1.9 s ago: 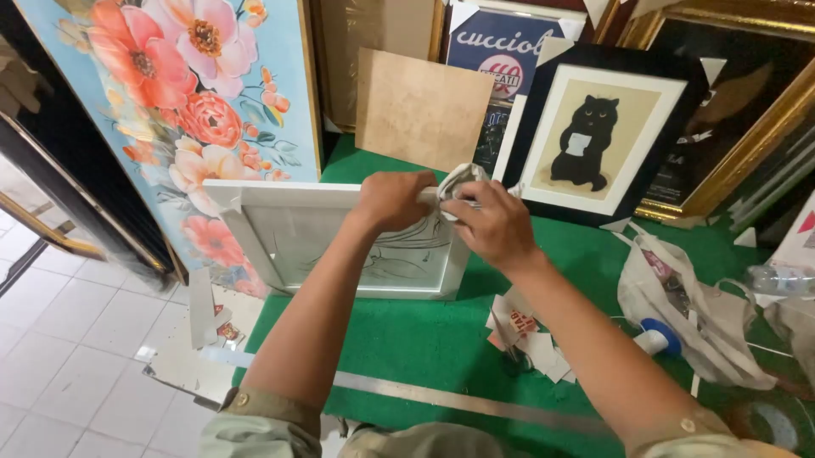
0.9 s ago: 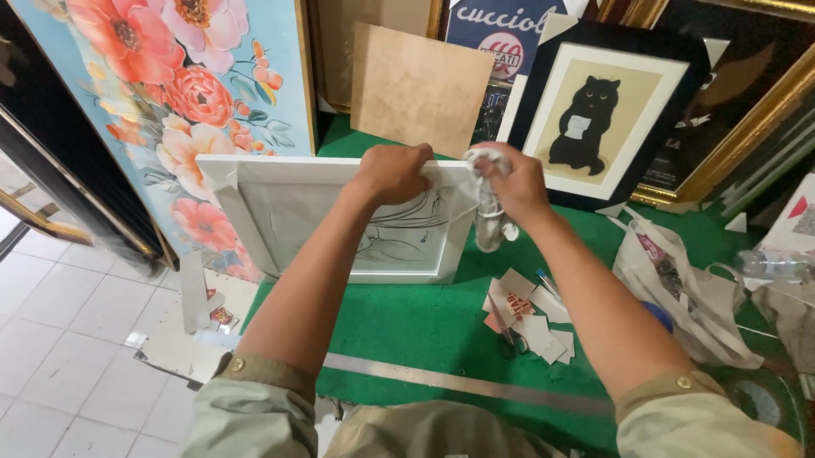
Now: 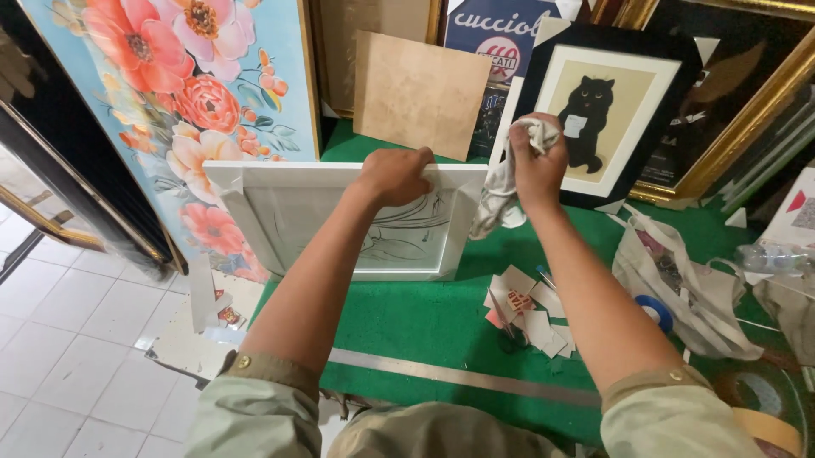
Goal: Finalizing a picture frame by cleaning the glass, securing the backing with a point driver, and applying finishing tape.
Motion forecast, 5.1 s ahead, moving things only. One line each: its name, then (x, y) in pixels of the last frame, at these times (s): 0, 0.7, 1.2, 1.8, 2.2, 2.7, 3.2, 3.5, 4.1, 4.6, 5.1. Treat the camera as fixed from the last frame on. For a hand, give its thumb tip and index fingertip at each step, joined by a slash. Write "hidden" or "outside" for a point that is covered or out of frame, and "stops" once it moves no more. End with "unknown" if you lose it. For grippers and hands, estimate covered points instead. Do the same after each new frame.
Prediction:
white wiping cloth: (507, 181) (459, 177) (566, 190) (518, 228) (579, 254) stops
bunch of printed cardboard scraps: (528, 316) (528, 316) (528, 316) (528, 316) (528, 316) (528, 316) (528, 316) (522, 310) (535, 301) (565, 291) (565, 291)
left hand: (429, 188)/(427, 165) (425, 191)/(424, 167) (407, 194)/(425, 170) (410, 197)/(421, 151) (480, 193)/(461, 181) (469, 193)/(461, 178) (478, 157)/(461, 162) (462, 114)/(460, 159) (471, 125)/(458, 162) stops
right hand: (514, 126)/(523, 122) (444, 183)/(437, 161) (556, 176)/(567, 155) (528, 173)/(519, 173) (455, 229)/(471, 208) (515, 240)/(514, 238) (520, 289)/(526, 287) (517, 295)/(526, 284) (523, 292)/(524, 289) (549, 273)/(560, 266) (519, 293)/(523, 291)

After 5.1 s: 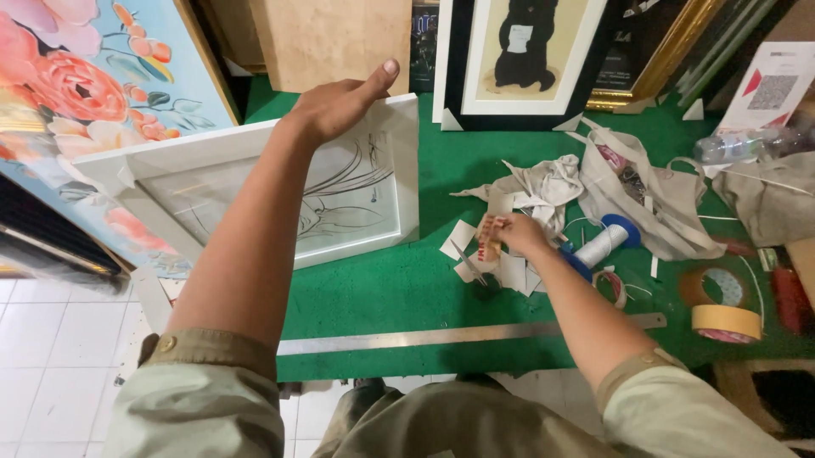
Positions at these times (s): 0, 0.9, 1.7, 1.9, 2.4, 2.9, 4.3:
grey cardboard corner piece: (489, 242) (502, 205) (395, 132) (397, 128) (402, 114) stops
left hand: (391, 61)/(387, 99) (387, 62)/(383, 96) (393, 47)/(391, 90) (395, 59)/(391, 97) (406, 137)/(371, 111) (406, 122)/(373, 109) (409, 126)/(395, 115)
right hand: (488, 232)/(493, 228) (500, 198)/(510, 190) (410, 151)/(425, 138) (413, 141)/(429, 132) (417, 129)/(432, 121) (420, 123)/(438, 115) (419, 134)/(427, 117)

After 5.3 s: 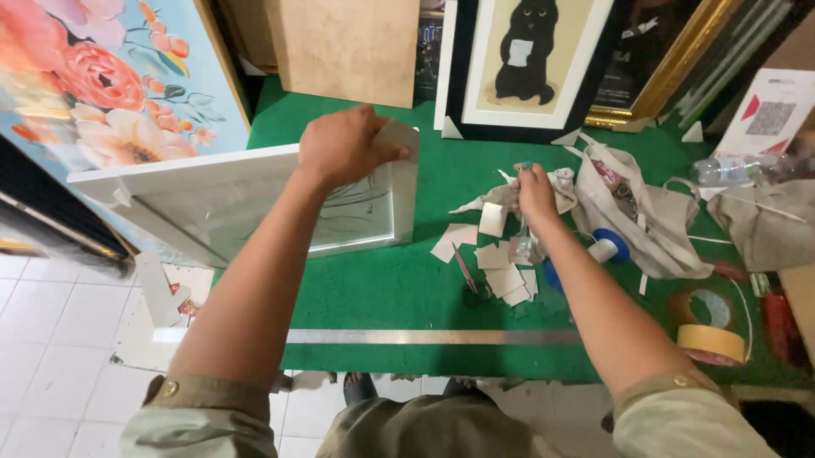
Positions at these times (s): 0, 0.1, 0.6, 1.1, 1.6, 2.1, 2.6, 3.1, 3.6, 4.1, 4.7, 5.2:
white picture frame with line drawing: (267, 201) (264, 213) (264, 301) (268, 329) (267, 330) (252, 264) (270, 230) (277, 215) (273, 222) (264, 249) (253, 320) (257, 332)
metal stapler with blue tips: (525, 210) (509, 212) (440, 260) (428, 309) (441, 285) (458, 255) (450, 181) (436, 189) (418, 181) (456, 219) (400, 301) (402, 323)
grey cardboard corner piece: (399, 137) (404, 155) (427, 280) (426, 325) (425, 328) (402, 236) (403, 187) (406, 156) (403, 176) (407, 216) (409, 313) (410, 327)
left hand: (402, 155)/(378, 147) (410, 168)/(384, 158) (412, 297)/(418, 272) (396, 327)/(416, 312) (396, 328)/(415, 313) (406, 250)/(397, 227) (399, 198)/(382, 181) (402, 168)/(393, 162) (396, 179)/(385, 162) (399, 219)/(388, 208) (409, 322)/(383, 300) (406, 340)/(377, 316)
right hand: (522, 173)/(517, 169) (504, 145)/(482, 163) (438, 291)/(419, 229) (421, 342)/(419, 282) (424, 338)/(421, 292) (421, 248)/(420, 225) (427, 184)/(424, 176) (423, 180)/(428, 132) (410, 187)/(409, 167) (436, 146)/(418, 168) (407, 320)/(373, 278) (407, 331)/(377, 304)

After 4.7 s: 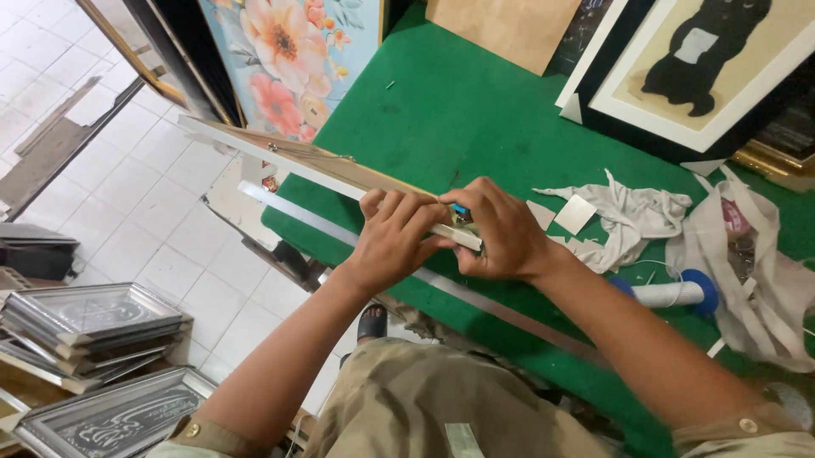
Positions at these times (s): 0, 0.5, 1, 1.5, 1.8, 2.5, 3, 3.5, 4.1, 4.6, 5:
white picture frame with line drawing: (329, 176) (328, 187) (333, 177) (353, 114) (415, 102) (462, 18) (417, 11) (420, 16) (410, 31) (405, 27) (416, 34)
white wiping cloth: (627, 216) (627, 216) (627, 216) (627, 216) (627, 216) (627, 216) (636, 183) (662, 182) outside outside (570, 31)
metal stapler with blue tips: (461, 212) (454, 231) (461, 219) (530, 142) (579, 119) (645, 237) (579, 248) stops
grey cardboard corner piece: (461, 237) (457, 249) (464, 237) (480, 140) (554, 106) outside hidden hidden hidden hidden hidden
left hand: (458, 244)/(443, 215) (448, 258)/(432, 225) (456, 244)/(457, 200) (480, 148)/(483, 103) (352, 22)/outside outside outside outside outside outside outside
right hand: (455, 247)/(442, 193) (452, 254)/(436, 216) (454, 242)/(457, 218) (490, 145)/(488, 133) (576, 87)/(566, 83) (631, 204)/(650, 195) (632, 203)/(628, 202) (704, 175)/(717, 178) outside outside outside

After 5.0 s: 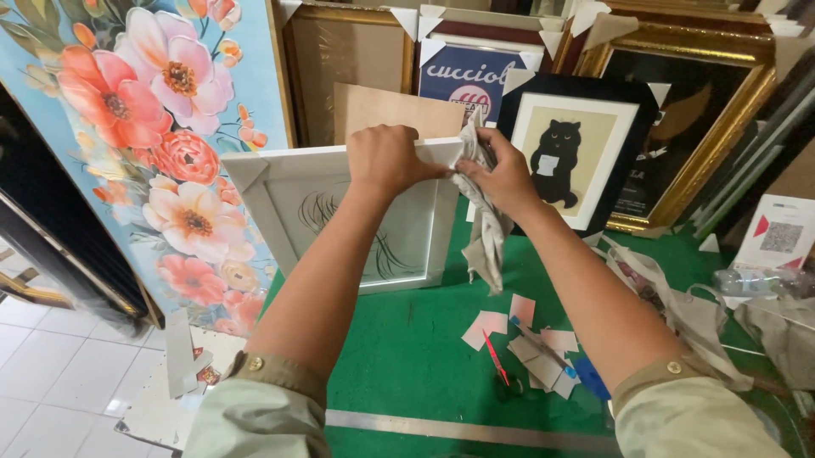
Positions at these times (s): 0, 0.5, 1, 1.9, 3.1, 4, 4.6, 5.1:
white picture frame with line drawing: (350, 219) (353, 223) (355, 221) (355, 223) (335, 212) stops
white wiping cloth: (484, 210) (488, 169) (500, 174) (523, 311) stops
left hand: (450, 172)/(412, 144) (442, 178)/(410, 146) (441, 184)/(412, 148) (450, 177)/(420, 167) (450, 136)/(398, 170) stops
right hand: (455, 166)/(469, 135) (479, 100)/(492, 101) (519, 98)/(522, 117) (437, 226)/(457, 194) (550, 362)/(549, 353) (533, 385)/(541, 348) (586, 349)/(583, 323) (530, 365)/(548, 355)

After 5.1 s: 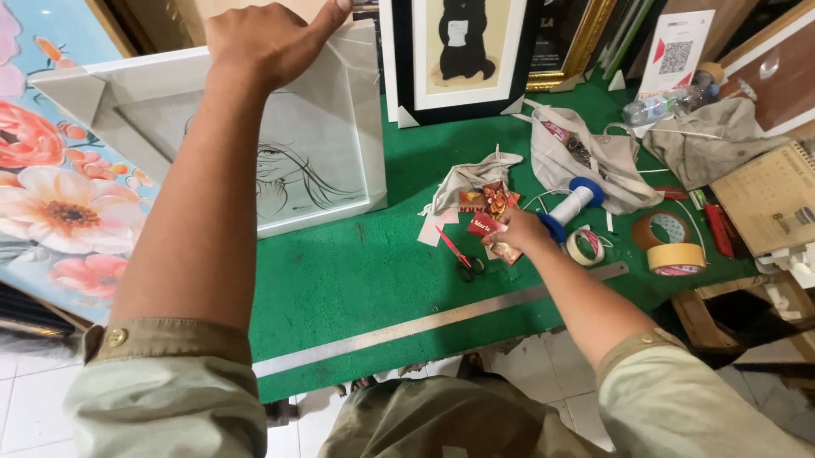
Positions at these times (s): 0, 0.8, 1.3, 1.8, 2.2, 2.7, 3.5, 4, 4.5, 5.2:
white picture frame with line drawing: (236, 140) (250, 145) (260, 140) (259, 142) (254, 140) (260, 138) (258, 141) (258, 144) (253, 134) (238, 125)
grey cardboard corner piece: hidden (479, 189) (382, 126) (360, 37) (361, 28) (362, 24) (355, 21) (354, 26) (347, 15) (354, 33)
bunch of printed cardboard scraps: (492, 223) (508, 206) (508, 206) (508, 206) (508, 206) (508, 206) (508, 206) (508, 206) (508, 206) (490, 203)
left hand: (344, 3)/(289, 66) (355, 2)/(298, 76) outside/(335, 22) (356, 37)/(336, 31) (372, 46)/(337, 31) (366, 38)/(328, 28) (367, 39)/(333, 36) (364, 45)/(348, 30) (364, 36)/(321, 27) (353, 24)/(333, 5)
right hand: (488, 239)/(501, 226) (466, 188)/(477, 181) (405, 135)/(406, 114) (373, 55)/(400, 29) (371, 49)/(402, 22) (378, 46)/(410, 23) (381, 61)/(384, 38) (362, 47)/(395, 22) (448, 196)/(440, 199) (506, 221)/(499, 213)

